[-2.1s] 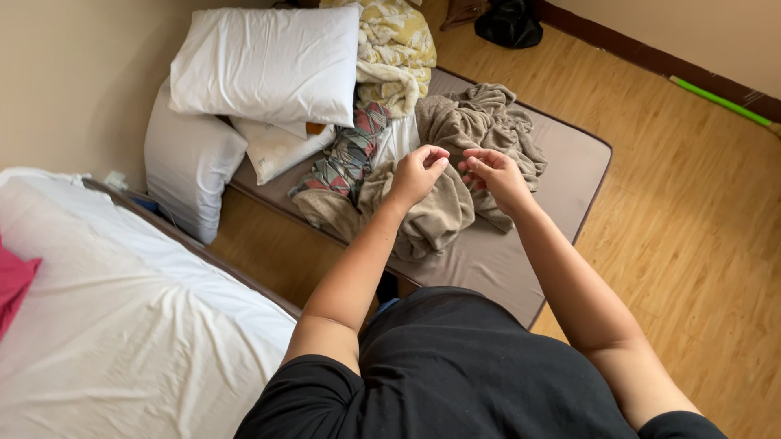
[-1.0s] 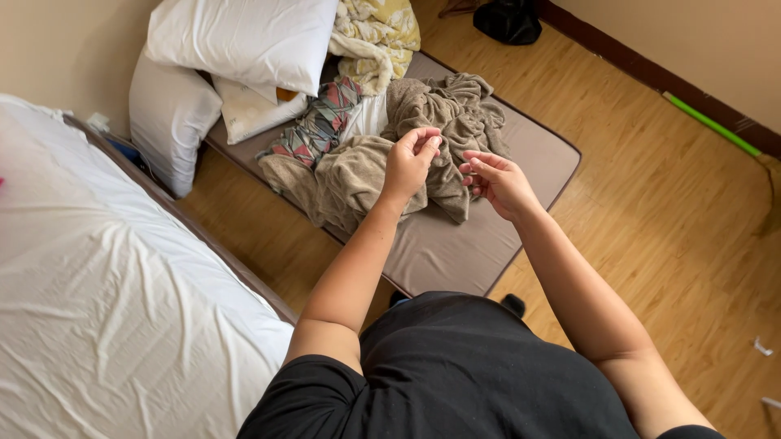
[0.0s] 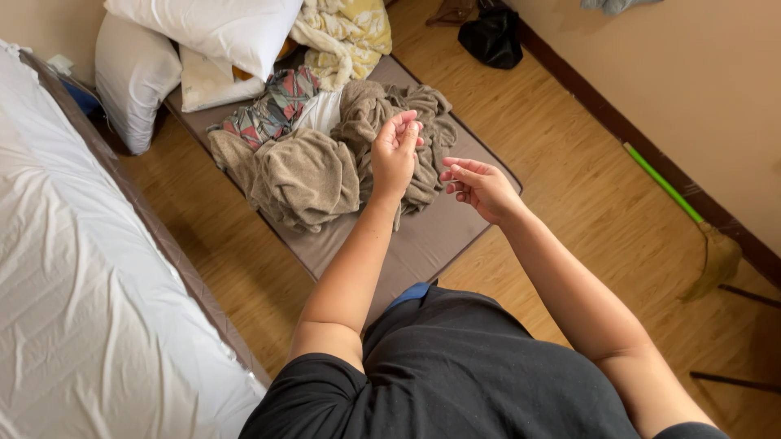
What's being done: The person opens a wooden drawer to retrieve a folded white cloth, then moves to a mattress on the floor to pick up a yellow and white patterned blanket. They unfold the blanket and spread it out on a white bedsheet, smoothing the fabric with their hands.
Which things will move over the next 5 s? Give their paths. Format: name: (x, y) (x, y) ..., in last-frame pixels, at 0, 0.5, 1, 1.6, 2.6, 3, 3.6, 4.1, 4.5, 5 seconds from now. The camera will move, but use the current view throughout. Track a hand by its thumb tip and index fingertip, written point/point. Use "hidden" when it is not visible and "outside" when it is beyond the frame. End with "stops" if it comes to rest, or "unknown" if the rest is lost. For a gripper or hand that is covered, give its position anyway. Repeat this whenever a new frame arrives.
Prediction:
left hand: (414, 124)/(415, 115) (408, 66)/(407, 56) (451, 40)/(443, 34) (446, 28)/(434, 22) outside outside outside outside outside outside
right hand: (453, 167)/(445, 161) (456, 110)/(447, 107) (497, 78)/(484, 81) (472, 60)/(459, 66) outside outside (439, 10)/(429, 24) outside/(365, 1) outside/(345, 3) (325, 19)/(326, 25)

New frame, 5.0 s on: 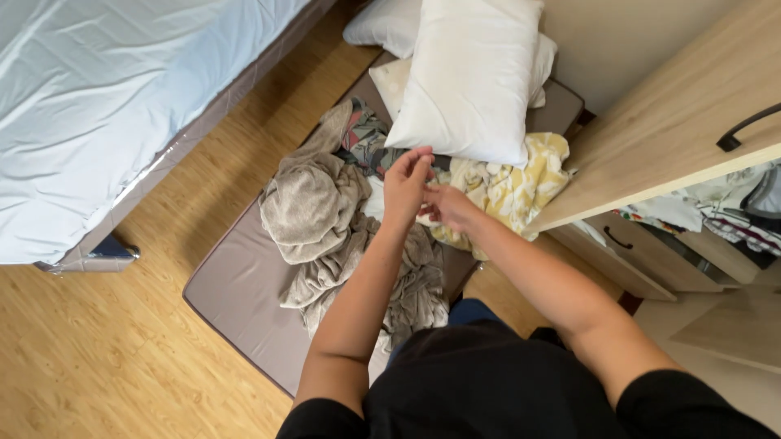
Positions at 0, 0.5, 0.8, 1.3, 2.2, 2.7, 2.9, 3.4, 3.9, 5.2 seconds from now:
yellow and white patterned blanket: (506, 191) (506, 191) (506, 191) (506, 191) (522, 199) (513, 193) (514, 190) (521, 203) (510, 235) (401, 430)
left hand: (426, 159)/(427, 150) (454, 117)/(455, 110) (466, 106)/(466, 101) (477, 118)/(478, 113) (549, 157)/(547, 155) (538, 179)/(534, 177) (532, 184)/(528, 181) (507, 193)/(499, 182) (497, 194)/(496, 190) outside
right hand: (415, 193)/(413, 194) (452, 142)/(450, 146) (463, 160)/(463, 162) (495, 151)/(495, 154) (551, 176)/(559, 166) (538, 187)/(540, 193) (536, 188)/(537, 192) (524, 180)/(522, 190) (528, 163)/(526, 176) (358, 426)/(375, 394)

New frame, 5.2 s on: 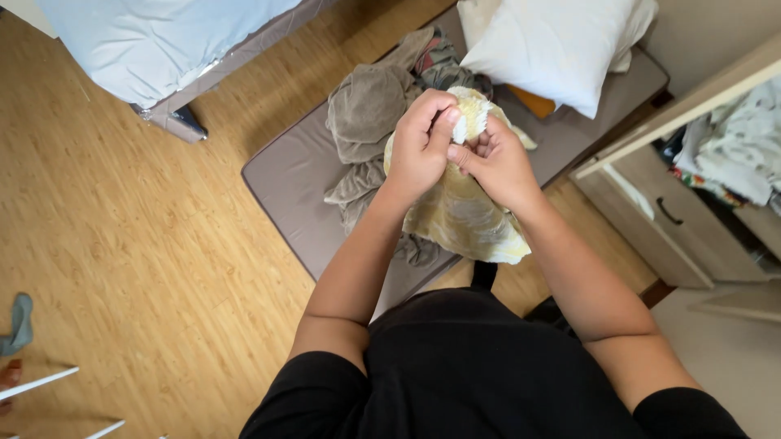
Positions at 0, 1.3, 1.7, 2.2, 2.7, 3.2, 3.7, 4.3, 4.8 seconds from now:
yellow and white patterned blanket: (461, 195) (287, 246) (248, 240) (251, 230) (218, 184) (139, 178) (143, 188) (134, 160) outside
left hand: (454, 109)/(457, 118) (205, 175)/(226, 175) (159, 162)/(179, 157) (105, 141)/(128, 140) (137, 85)/(153, 92) (129, 92)/(143, 88) (129, 118)/(165, 125) (94, 76)/(102, 81) outside
right hand: (443, 148)/(459, 134) (241, 193)/(250, 193) (202, 220)/(214, 213) (307, 195)/(331, 191) (287, 153)/(273, 141) (176, 122)/(159, 120) (175, 114)/(168, 111) (157, 103)/(183, 115) (23, 14)/outside

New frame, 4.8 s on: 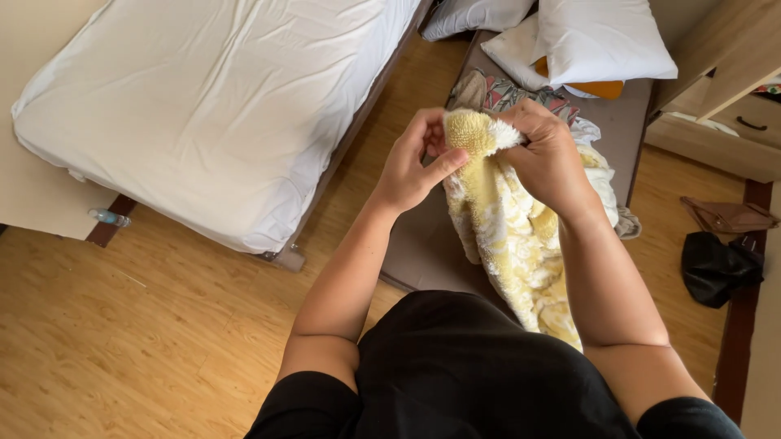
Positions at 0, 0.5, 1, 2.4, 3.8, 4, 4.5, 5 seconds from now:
yellow and white patterned blanket: (519, 226) (506, 216) (492, 168) (376, 116) (279, 123) (240, 112) (257, 91) (318, 91)
left hand: (467, 157)/(456, 127) (433, 102)/(432, 95) (384, 56)/(378, 53) (319, 57)/(327, 59) (205, 49)/(211, 25) (162, 50)/(164, 12) (243, 64)/(248, 60) outside
right hand: (488, 146)/(482, 126) (454, 164)/(475, 153) (552, 109)/(561, 104) (429, 66)/(428, 54) (271, 93)/(293, 71) (222, 58)/(245, 18) (233, 16)/outside (326, 80)/(367, 54)

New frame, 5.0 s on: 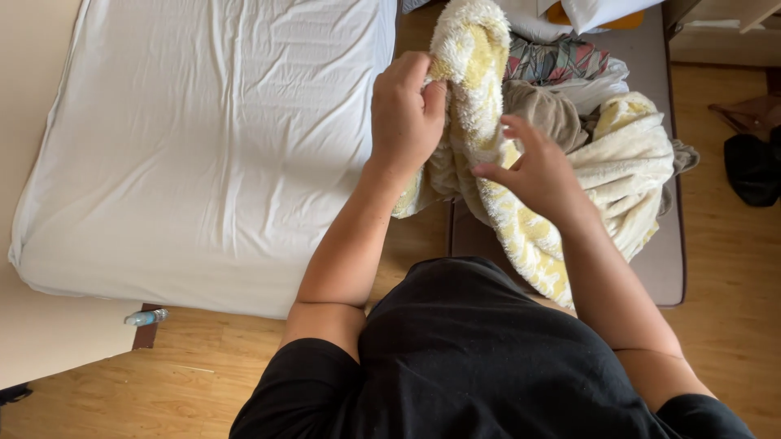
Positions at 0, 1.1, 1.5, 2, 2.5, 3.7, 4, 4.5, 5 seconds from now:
yellow and white patterned blanket: (512, 207) (418, 14) outside outside outside outside outside outside (454, 88)
left hand: (429, 79)/(427, 90) outside outside outside outside outside outside outside outside
right hand: (474, 171)/(500, 120) outside outside outside outside outside outside outside outside

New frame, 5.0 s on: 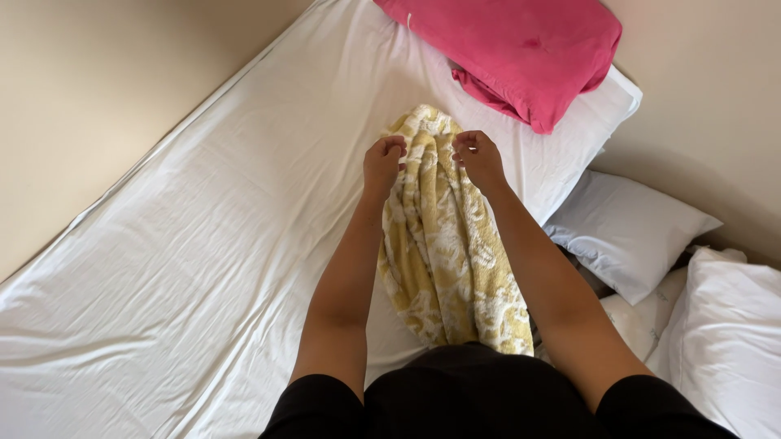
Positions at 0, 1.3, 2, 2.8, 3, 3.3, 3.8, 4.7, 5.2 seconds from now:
left hand: (396, 151)/(402, 142) (402, 334)/(409, 321) outside outside outside outside outside outside outside/(420, 426)
right hand: (460, 146)/(458, 139) (439, 361)/(443, 344) outside outside outside outside outside outside outside

